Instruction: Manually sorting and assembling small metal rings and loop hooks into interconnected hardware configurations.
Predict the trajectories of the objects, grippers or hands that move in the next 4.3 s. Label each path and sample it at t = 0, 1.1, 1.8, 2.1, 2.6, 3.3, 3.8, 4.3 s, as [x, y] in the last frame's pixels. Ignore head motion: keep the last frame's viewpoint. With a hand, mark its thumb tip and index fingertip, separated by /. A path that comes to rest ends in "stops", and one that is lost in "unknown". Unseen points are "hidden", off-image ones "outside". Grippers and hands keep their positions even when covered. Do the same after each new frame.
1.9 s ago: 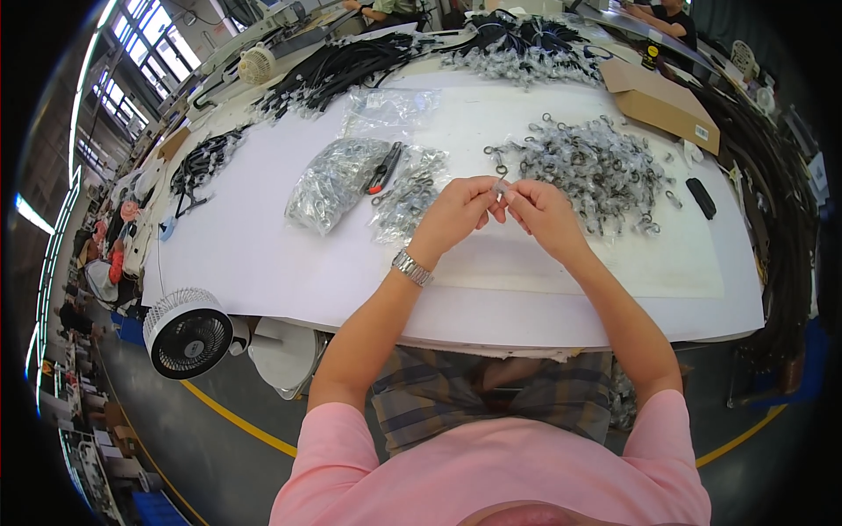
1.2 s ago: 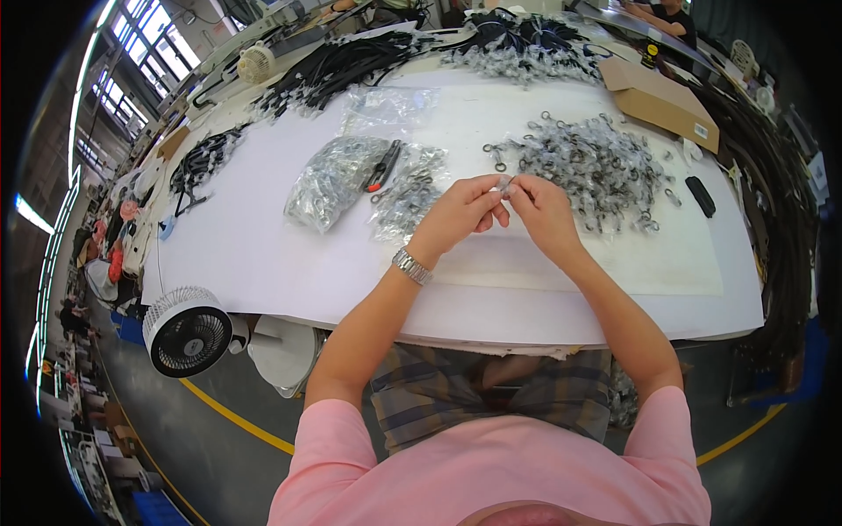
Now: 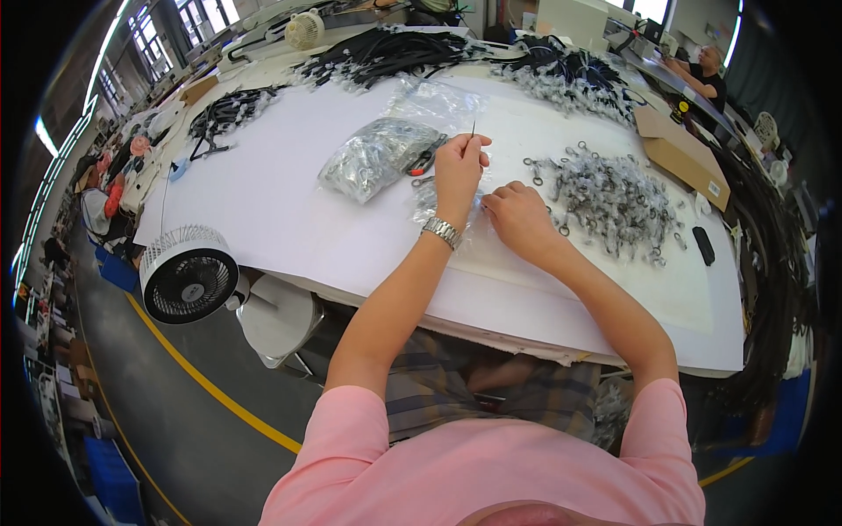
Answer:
thin awl with yellow handle: [472, 131] [496, 148] [529, 170] [542, 179] [558, 202] [556, 193] [563, 200] [537, 182]
metal snap hook with clear sleeve: hidden [520, 201] [549, 209] [552, 205] [566, 225] [559, 223] [567, 234] [555, 199]
left hand: [479, 140]/[491, 145] [501, 150]/[501, 164] [544, 196]/[534, 196] [547, 196]/[532, 198] [560, 214]/[545, 217] [556, 208]/[548, 210] [561, 211]/[558, 208] [558, 189]/[554, 199]
right hand: [491, 212]/[489, 203] [532, 189]/[522, 194] [553, 196]/[543, 199] [547, 208]/[544, 209] [562, 216]/[556, 218] [558, 216]/[558, 229] [560, 217]/[558, 229] [566, 178]/[546, 175]

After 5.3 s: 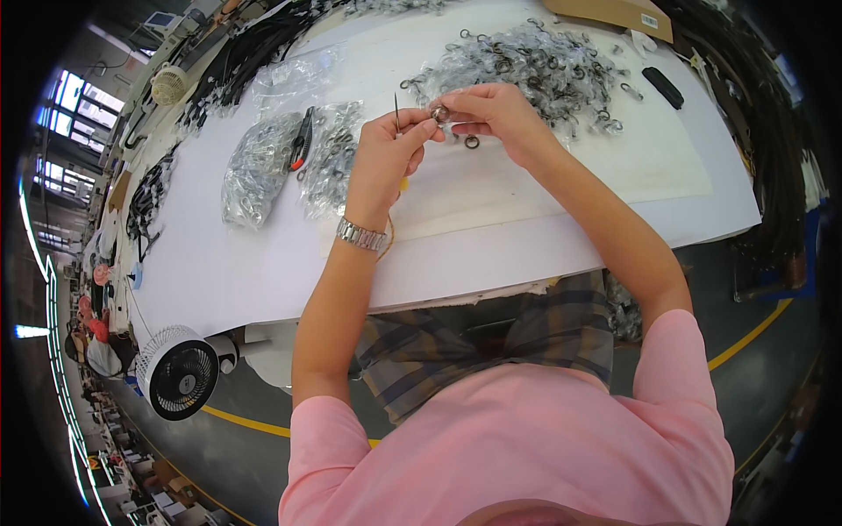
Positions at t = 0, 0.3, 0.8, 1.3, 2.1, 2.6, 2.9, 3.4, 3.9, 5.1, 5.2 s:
thin awl with yellow handle: [397, 118] [383, 108] [369, 109] [371, 113] [390, 106] [370, 116] [388, 109] [417, 99] hidden hidden [261, 109]
metal snap hook with clear sleeve: [439, 114] [418, 104] [414, 106] [428, 104] [435, 96] [426, 112] [451, 118] [448, 121] [449, 103] hidden hidden
left hand: [436, 122]/[439, 123] [423, 104]/[427, 107] [413, 102]/[417, 101] [414, 105]/[417, 102] [427, 100]/[426, 113] [406, 104]/[415, 121] [452, 103]/[451, 106] [442, 110]/[438, 112] [431, 108]/[445, 117] [285, 108]/[302, 99] [269, 112]/[282, 102]
right hand: [448, 96]/[440, 103] [458, 78]/[442, 93] [453, 81]/[439, 94] [454, 83]/[438, 96] [455, 83]/[433, 94] [432, 94]/[418, 105] [461, 103]/[460, 117] [450, 119]/[454, 130] [462, 95]/[475, 114] [451, 82]/[437, 81] [419, 126]/[411, 113]

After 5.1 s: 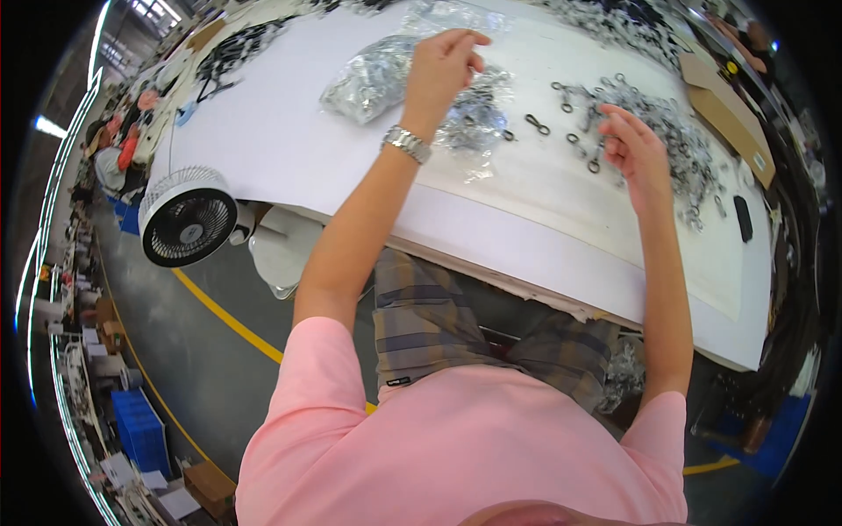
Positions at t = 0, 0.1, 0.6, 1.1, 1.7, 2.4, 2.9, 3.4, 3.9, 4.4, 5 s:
thin awl with yellow handle: hidden [447, 25] [480, 56] [494, 65] [511, 78] [558, 105] [557, 114] [560, 117] [560, 118] [574, 111] [572, 119]
metal snap hook with clear sleeve: hidden hidden hidden [519, 94] [525, 112] [569, 134] [569, 144] [572, 139] [569, 136] [583, 136] [571, 144]
left hand: [474, 39]/[490, 42] [454, 32]/[469, 33] [484, 63]/[491, 72] [509, 79]/[510, 91] [525, 90]/[525, 87] [568, 121]/[571, 116] [565, 127]/[549, 135] [569, 125]/[551, 134] [565, 129]/[553, 135] [574, 124]/[572, 125] [572, 125]/[562, 124]
right hand: [616, 117]/[602, 108] [576, 134]/[571, 119] [505, 133]/[513, 132] [543, 87]/[536, 95] [531, 98]/[527, 107] [576, 129]/[571, 119] [574, 145]/[571, 144] [574, 142]/[568, 151] [572, 137]/[567, 149] [584, 135]/[584, 150] [576, 138]/[567, 149]

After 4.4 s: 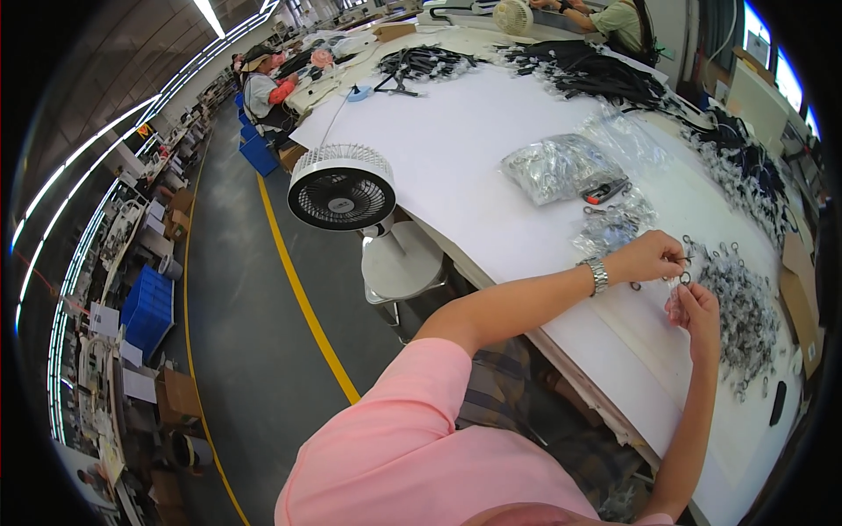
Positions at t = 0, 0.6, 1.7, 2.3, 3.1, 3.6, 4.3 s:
thin awl with yellow handle: [683, 259] [679, 266] [678, 246] [679, 243] [685, 259] [682, 253] [679, 238]
metal snap hook with clear sleeve: [682, 283] [670, 287] [696, 272] [694, 270] [701, 276] [699, 273] [693, 260]
left hand: [679, 271]/[677, 271] [677, 271]/[670, 267] [690, 258]/[683, 262] [693, 260]/[696, 266] [696, 284]/[693, 293] [694, 275]/[692, 281] [695, 259]/[694, 267]
right hand: [683, 283]/[677, 295] [676, 283]/[665, 290] [708, 264]/[693, 259] [711, 264]/[698, 258] [723, 266]/[705, 258] [716, 269]/[699, 265] [722, 269]/[705, 266]

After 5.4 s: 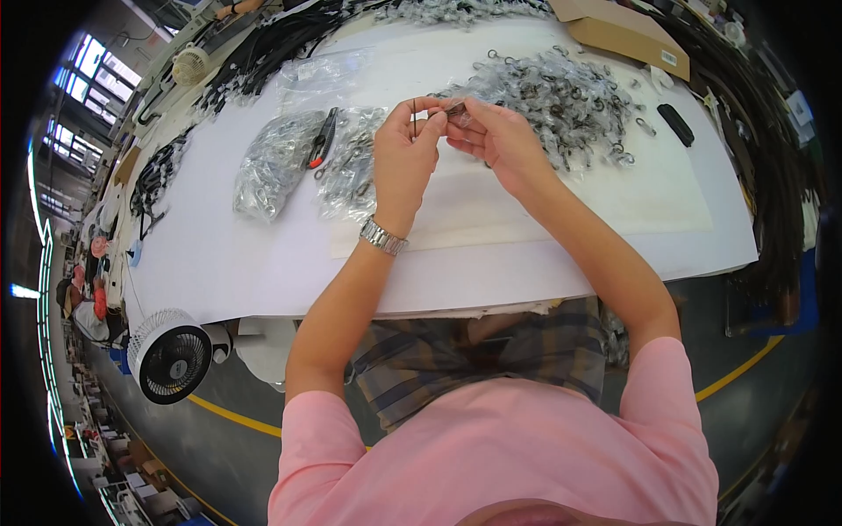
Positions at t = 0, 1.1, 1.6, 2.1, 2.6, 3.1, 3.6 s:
thin awl with yellow handle: [414, 121] [412, 102] [399, 115] [404, 102] [372, 98] [340, 95] [322, 96]
metal snap hook with clear sleeve: [450, 112] [462, 121] [435, 126] [427, 128] [447, 123] hidden hidden
left hand: [444, 115]/[443, 107] [447, 109]/[448, 122] [434, 124]/[427, 125] [398, 112]/[410, 104] [445, 133]/[459, 117] [355, 95]/[367, 90] [337, 98]/[349, 93]
right hand: [473, 98]/[450, 109] [476, 112]/[470, 122] [441, 134]/[441, 148] [446, 132]/[447, 150] [453, 124]/[464, 147] [475, 87]/[461, 91] [422, 174]/[426, 168]

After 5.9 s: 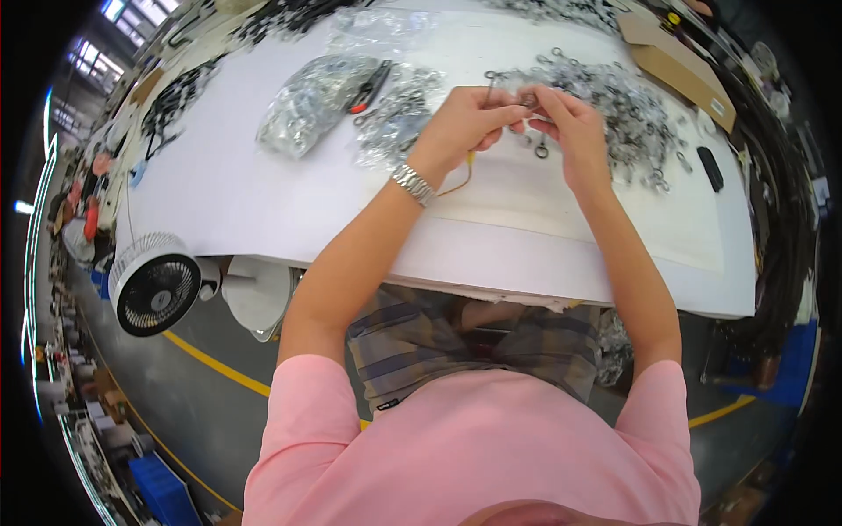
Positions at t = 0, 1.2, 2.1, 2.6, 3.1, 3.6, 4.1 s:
thin awl with yellow handle: [488, 93] [474, 79] [519, 96] [542, 105] [543, 115] [519, 101] [513, 99]
dark metal snap hook: [528, 101] [523, 89] [556, 130] [558, 138] [546, 148] [554, 128] [549, 114]
left hand: [524, 109]/[524, 117] [511, 91]/[512, 104] [549, 112]/[533, 121] [554, 116]/[529, 127] [540, 117]/[527, 121] [551, 111]/[549, 119] [541, 110]/[544, 126]
right hand: [545, 87]/[526, 90] [547, 85]/[535, 85] [558, 125]/[549, 133] [553, 124]/[547, 132] [539, 128]/[530, 137] [559, 92]/[538, 94] [559, 91]/[534, 99]

